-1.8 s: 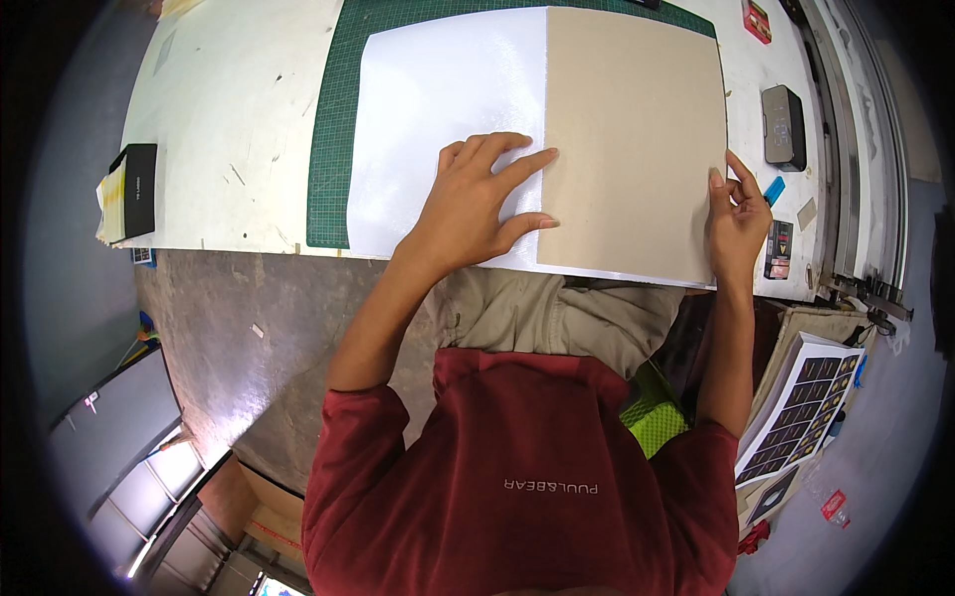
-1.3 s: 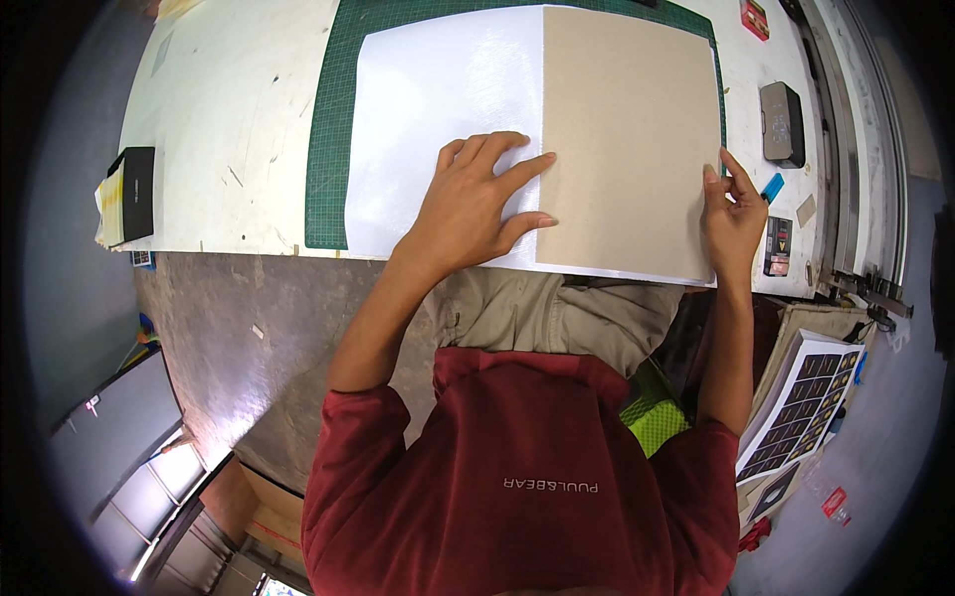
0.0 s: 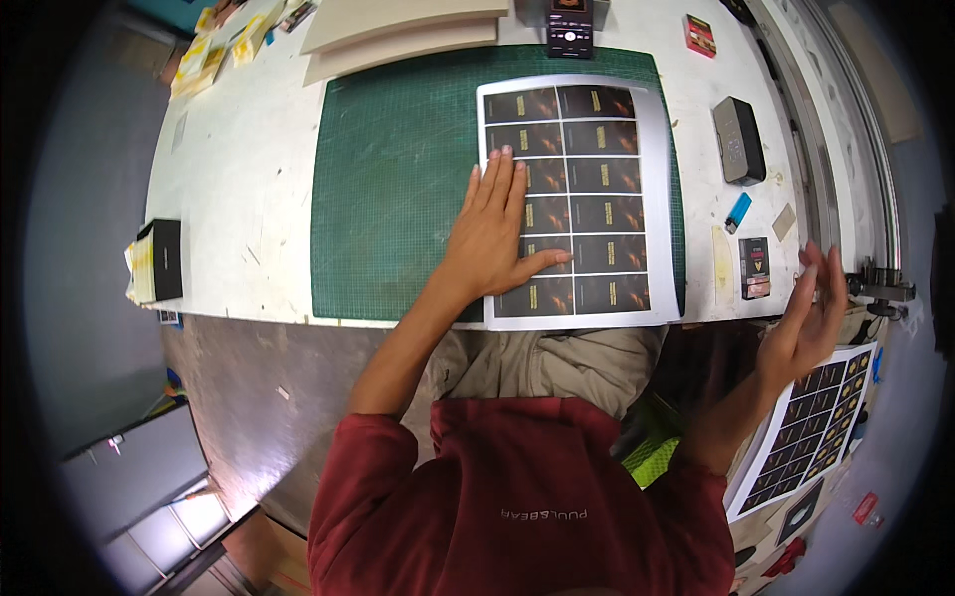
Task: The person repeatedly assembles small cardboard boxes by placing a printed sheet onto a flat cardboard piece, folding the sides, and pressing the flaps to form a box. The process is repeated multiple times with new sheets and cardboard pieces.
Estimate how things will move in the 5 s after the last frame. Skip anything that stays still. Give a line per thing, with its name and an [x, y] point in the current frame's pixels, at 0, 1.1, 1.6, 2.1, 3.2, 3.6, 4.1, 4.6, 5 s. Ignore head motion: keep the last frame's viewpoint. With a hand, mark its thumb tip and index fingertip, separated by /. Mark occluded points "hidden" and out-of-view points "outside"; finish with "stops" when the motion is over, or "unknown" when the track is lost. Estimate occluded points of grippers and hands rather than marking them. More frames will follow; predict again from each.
printed label sheet with white back: [575, 201] [588, 198] [593, 213] [607, 192] [607, 192] [607, 192] [607, 192] hidden hidden
printed label sheet with white back: [806, 425] [806, 425] [815, 418] hidden [825, 95] [764, 29] outside [484, 206] [483, 209]
tan cardboard sheet: [403, 18] [403, 18] [403, 18] [403, 18] [403, 18] [403, 18] [409, 4] outside outside
left hand: [567, 259]/[519, 166] [634, 256]/[642, 184] [589, 116]/[561, 78] [580, 123]/[566, 79] [817, 104]/[801, 97] outside [191, 167]/[230, 76] [355, 259]/[357, 226] [355, 260]/[358, 232]
right hand: [787, 271]/[802, 239] [723, 371]/[741, 350] [764, 471]/[778, 458] unknown

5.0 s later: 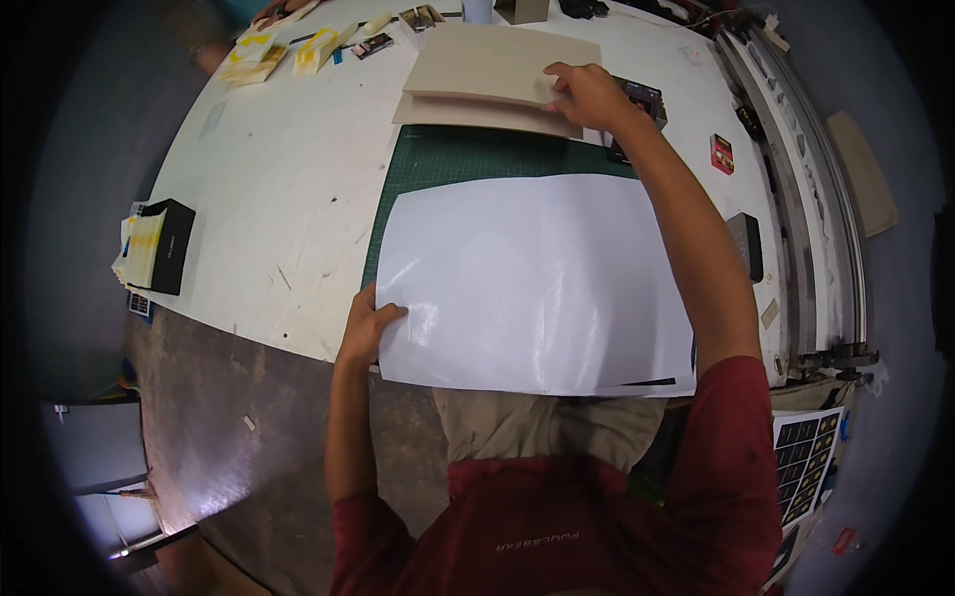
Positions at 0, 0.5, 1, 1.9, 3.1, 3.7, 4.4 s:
printed label sheet with white back: [534, 286] [540, 281] [537, 284] [537, 281] [537, 281] [537, 281] [565, 283]
tan cardboard sheet: [500, 64] [505, 64] [506, 68] [532, 70] [621, 271] [687, 263] [768, 321]
left hand: [403, 312]/[405, 284] [400, 290]/[392, 267] [392, 271]/[363, 253] [446, 235]/[434, 223] [556, 336]/[549, 286] [558, 273]/[559, 239] [554, 184]/[554, 162]
right hand: [552, 105]/[550, 76] [565, 102]/[554, 87] [565, 110]/[559, 96] [609, 76]/[621, 79] [686, 272]/[692, 256] [749, 272]/[753, 260] [805, 356]/[809, 343]

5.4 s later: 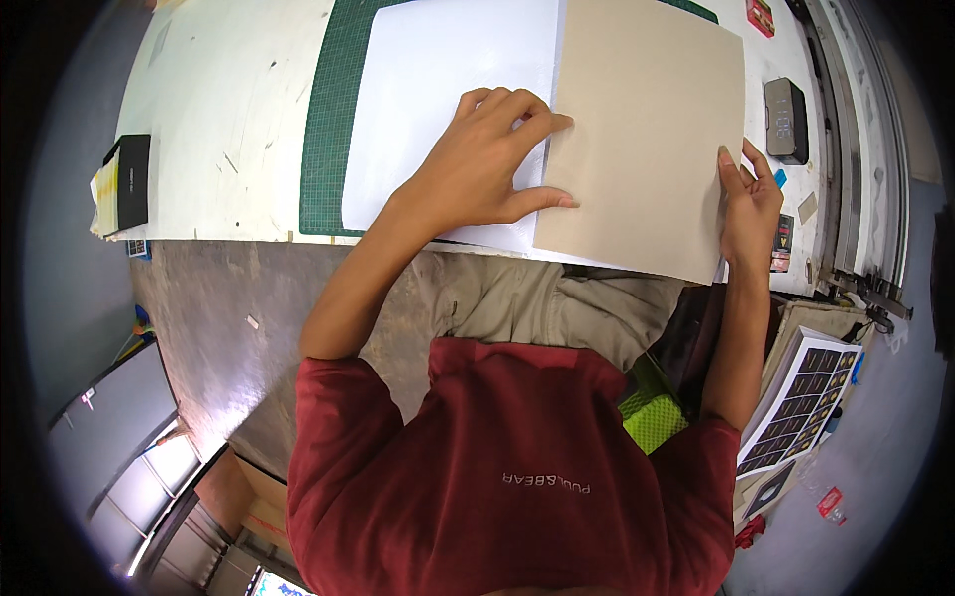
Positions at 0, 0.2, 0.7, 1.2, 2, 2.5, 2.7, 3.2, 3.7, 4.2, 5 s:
printed label sheet with white back: [470, 74] [470, 74] [470, 74] [470, 74] [470, 74] [470, 74] [506, 128] [644, 131] [644, 140] [645, 119] [645, 119]
printed label sheet with white back: [798, 399] [798, 399] [798, 399] [798, 399] [798, 399] [798, 399] [798, 399] [798, 399] [798, 399] [798, 399] [818, 392]
left hand: [564, 202]/[568, 126] [561, 200]/[564, 127] [560, 200]/[557, 129] [558, 198]/[561, 131] [557, 196]/[556, 132] [433, 230]/[347, 217] [425, 211]/[371, 192] [623, 179]/[589, 82] [706, 101]/[699, 40] [669, 278]/[676, 200] [636, 213]/[645, 138]
right hand: [720, 153]/[728, 140] [724, 150]/[734, 137] [718, 150]/[728, 139] [715, 151]/[726, 140] [698, 179]/[716, 147] [634, 212]/[650, 174] [641, 208]/[652, 174] [721, 247]/[739, 201] [647, 254]/[664, 208] [707, 298]/[732, 285] [755, 440]/[771, 425]

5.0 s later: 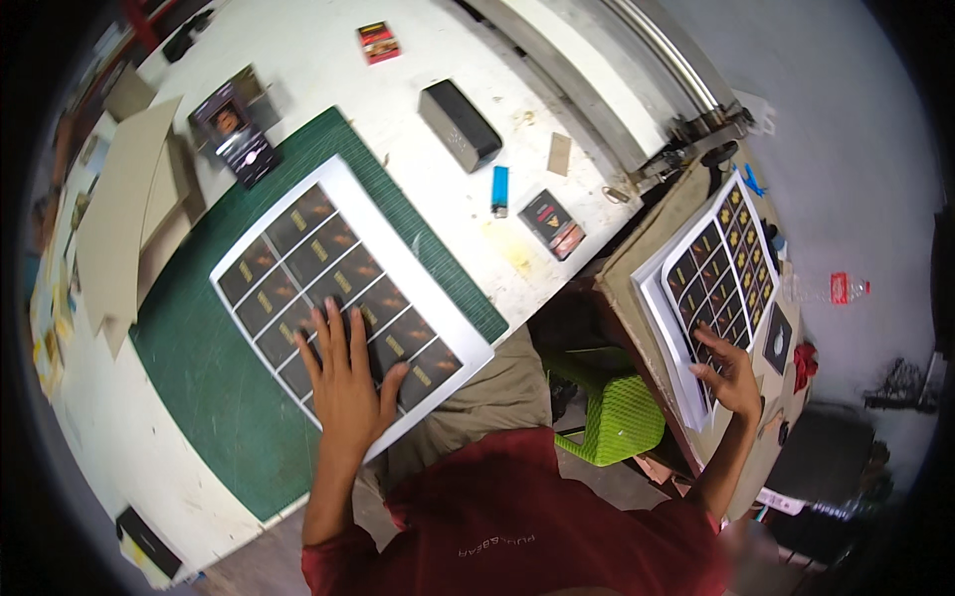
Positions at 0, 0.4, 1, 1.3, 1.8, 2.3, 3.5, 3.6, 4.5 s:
printed label sheet with white back: [722, 271] [857, 269] [725, 3] outside [561, 29] [347, 111] [294, 355] [293, 355] [248, 399]
tan cardboard sheet: [122, 216] [122, 216] [122, 216] [122, 216] [122, 216] [122, 216] [148, 208] [156, 210] [345, 278]
left hand: [400, 363]/[352, 310] [398, 376]/[348, 322] [524, 220]/[515, 138] [619, 53]/[591, 42] [515, 40]/[499, 39] [142, 194]/[142, 204] [244, 448]/[233, 433] [242, 447]/[230, 432] [351, 415]/[294, 386]
right hand: [698, 367]/[705, 339] [892, 321]/[887, 323] [689, 39]/[679, 29] [662, 21]/[647, 20] [730, 108]/[732, 77] [607, 26]/[605, 2] [162, 256]/[174, 262] [170, 257]/[181, 261] [450, 273]/[436, 242]

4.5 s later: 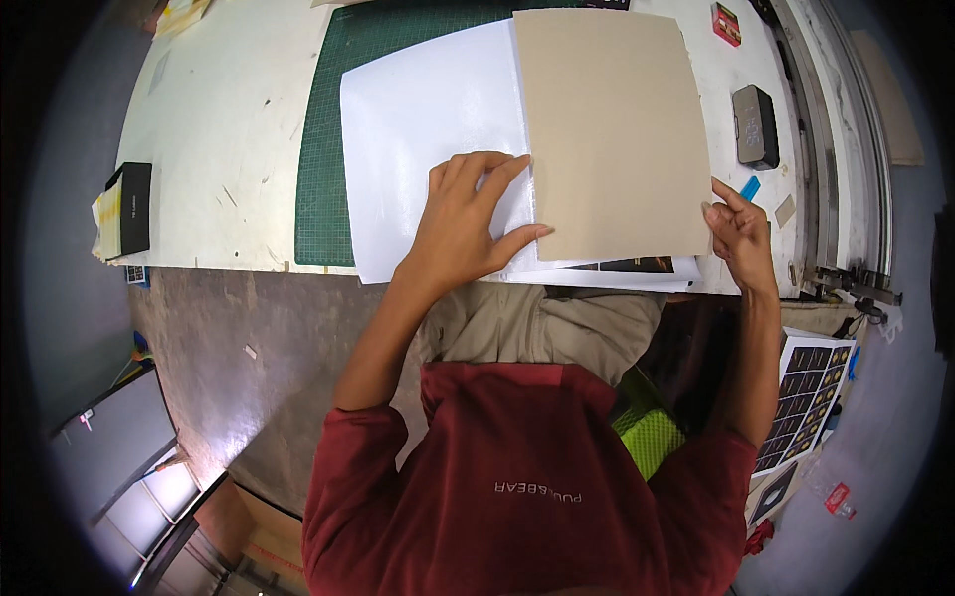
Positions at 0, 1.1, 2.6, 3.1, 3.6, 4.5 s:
printed label sheet with white back: [463, 127] [463, 127] [486, 154] [461, 192] [600, 165] [457, 140]
tan cardboard sheet: [615, 137] [610, 139] [596, 143] stops
left hand: [541, 230]/[524, 160] [543, 232]/[534, 176] [448, 273]/[396, 222] [506, 190]/[468, 156] [560, 148]/[514, 83] [516, 50]/[484, 21]
right hand: [704, 206]/[700, 179] [700, 205]/[697, 176] [624, 217]/[625, 186] [625, 234]/[623, 205] [705, 252]/[750, 212] [601, 224]/[626, 181]

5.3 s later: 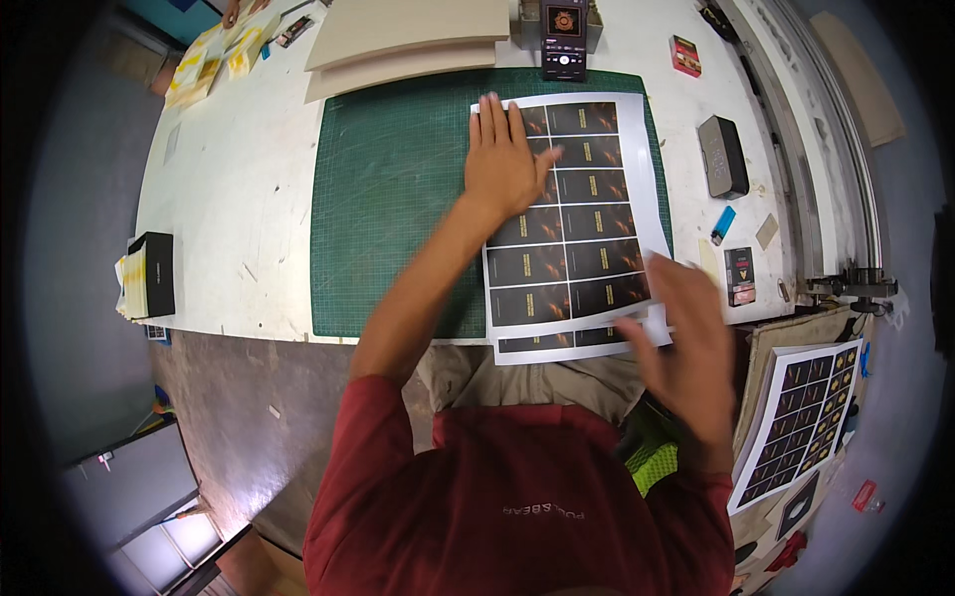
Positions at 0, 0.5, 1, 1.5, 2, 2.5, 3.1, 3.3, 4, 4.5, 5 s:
printed label sheet with white back: [567, 209] [571, 228] [578, 221] [564, 231] [568, 225] [570, 235] [575, 233] [572, 229] [579, 203] stops
printed label sheet with white back: [798, 420] [798, 420] [798, 420] [798, 420] [798, 420] [798, 420] [798, 420] [798, 420] [847, 466] hidden [863, 122]
left hand: [558, 152]/[508, 105] [626, 146]/[588, 92] [583, 298]/[562, 214] [494, 156]/[485, 144] [508, 235]/[469, 201] [598, 106]/[548, 113] [599, 116]/[557, 84] [606, 142]/[603, 78] [615, 297]/[637, 220] [700, 233]/[729, 165] [834, 168]/[815, 149]
right hand: [629, 329]/[662, 261] [594, 334]/[626, 275] [633, 301]/[659, 253] [647, 184]/[642, 173] [663, 252]/[666, 228] [558, 362]/[551, 338] [582, 363]/[569, 351] [733, 421]/[750, 415] [836, 511]/[832, 509] unknown

